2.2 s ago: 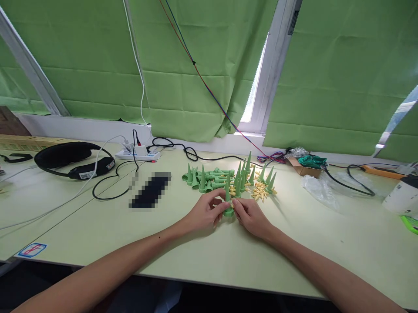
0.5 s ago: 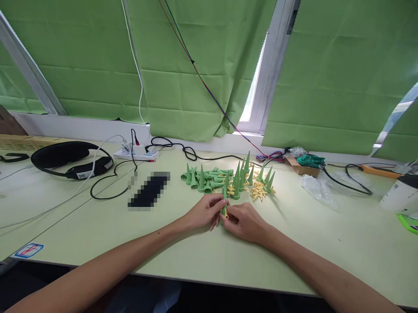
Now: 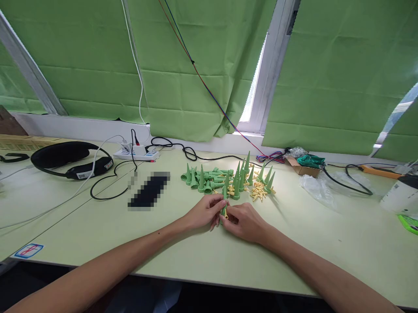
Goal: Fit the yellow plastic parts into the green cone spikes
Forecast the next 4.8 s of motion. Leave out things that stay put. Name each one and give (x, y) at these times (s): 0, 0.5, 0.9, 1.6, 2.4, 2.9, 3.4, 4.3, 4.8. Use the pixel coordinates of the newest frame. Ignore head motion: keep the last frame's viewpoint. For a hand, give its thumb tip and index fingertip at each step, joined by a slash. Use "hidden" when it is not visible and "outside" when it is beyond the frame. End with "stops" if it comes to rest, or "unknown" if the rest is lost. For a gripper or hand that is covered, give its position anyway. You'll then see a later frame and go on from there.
small yellow plastic part: (227, 217) (226, 216) (226, 216) (227, 214) (229, 205) (229, 205) (229, 205) (229, 205) hidden
small yellow plastic part: hidden hidden hidden hidden hidden hidden hidden (237, 191) (229, 205)
left hand: (229, 201)/(223, 212) (230, 201)/(225, 212) (229, 201)/(223, 212) (230, 199)/(223, 210) (226, 196)/(221, 203) (227, 199)/(222, 197) (231, 212)/(219, 220) (232, 214)/(224, 223) (231, 215)/(224, 222)
right hand: (224, 216)/(233, 225) (224, 217)/(234, 225) (224, 217)/(233, 225) (222, 216)/(236, 223) (247, 186)/(250, 194) (250, 190)/(246, 189) (248, 192)/(246, 193) (239, 192)/(239, 195) (231, 205)/(232, 208)

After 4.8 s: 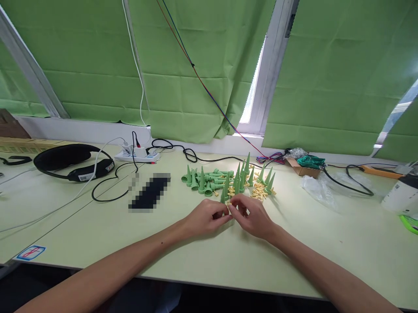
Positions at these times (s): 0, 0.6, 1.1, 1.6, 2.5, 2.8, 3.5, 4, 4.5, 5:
small yellow plastic part: (229, 206) (227, 203) (231, 201) (230, 201) (233, 197) stops
left hand: (231, 216)/(225, 223) (230, 213)/(225, 222) (228, 208)/(229, 214) (226, 201)/(221, 213) (223, 196)/(220, 205) (223, 197)/(222, 192) (228, 207)/(223, 208) (224, 209)/(226, 210) (226, 202)/(232, 200) (225, 198)/(230, 196)
right hand: (232, 206)/(232, 209) (231, 208)/(231, 209) (234, 202)/(234, 206) (232, 205)/(230, 203) (235, 200)/(234, 200) (235, 198)/(235, 199) stops

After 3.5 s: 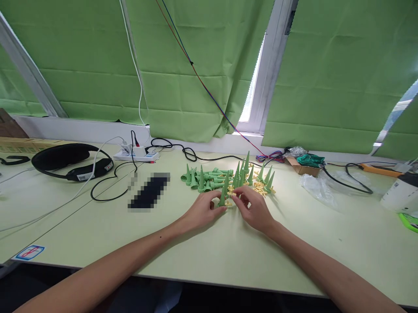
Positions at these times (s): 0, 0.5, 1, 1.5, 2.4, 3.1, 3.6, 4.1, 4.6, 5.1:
green cone spike: (222, 199) (222, 202) hidden hidden (214, 192) (215, 193) (217, 195) stops
left hand: (227, 206)/(222, 207) (223, 208)/(225, 209) (225, 201)/(231, 199) (224, 197)/(229, 195) (226, 195)/(223, 196) (226, 195)/(224, 198) (226, 197)/(225, 199) (227, 197)/(226, 202) stops

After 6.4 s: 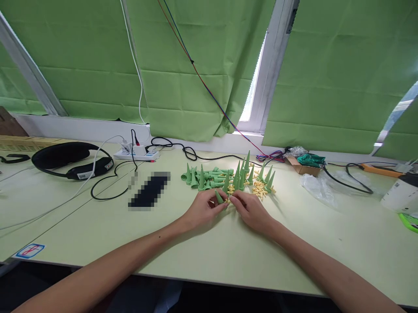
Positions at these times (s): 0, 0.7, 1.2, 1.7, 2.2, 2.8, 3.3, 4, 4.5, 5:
right hand: (232, 197)/(235, 207) (232, 199)/(239, 209) (233, 198)/(230, 197) (232, 199)/(231, 203) (231, 200)/(228, 198) (233, 199)/(230, 202) (232, 200)/(229, 200) (232, 200)/(231, 204) (232, 200)/(231, 203) (231, 200)/(232, 206)

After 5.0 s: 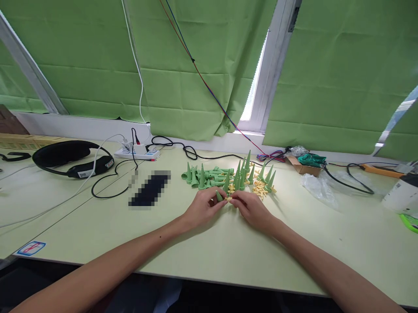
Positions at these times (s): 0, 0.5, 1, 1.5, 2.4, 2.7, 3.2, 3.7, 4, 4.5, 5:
green cone spike: (219, 197) (219, 197) (220, 198) (220, 197) (220, 199) (219, 198) (220, 198) (220, 200) (220, 200) (221, 204) (221, 206)

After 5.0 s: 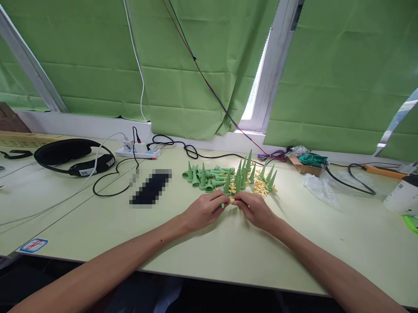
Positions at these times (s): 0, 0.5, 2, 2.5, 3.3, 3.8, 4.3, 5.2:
green cone spike: (223, 205) (223, 206) (223, 196) (224, 193) (231, 202) (239, 196) (236, 196) (234, 194)
left hand: (224, 203)/(229, 205) (224, 204)/(229, 206) (229, 204)/(227, 197) (227, 201)/(224, 195) (233, 207)/(231, 200) (219, 191)/(221, 189) (219, 196)/(224, 187) (221, 198)/(223, 192)
right hand: (234, 200)/(235, 206) (234, 201)/(235, 208) (234, 198)/(246, 210) (239, 190)/(250, 202) (231, 203)/(232, 204) (240, 194)/(246, 199) (236, 193)/(239, 197) (236, 193)/(237, 190)

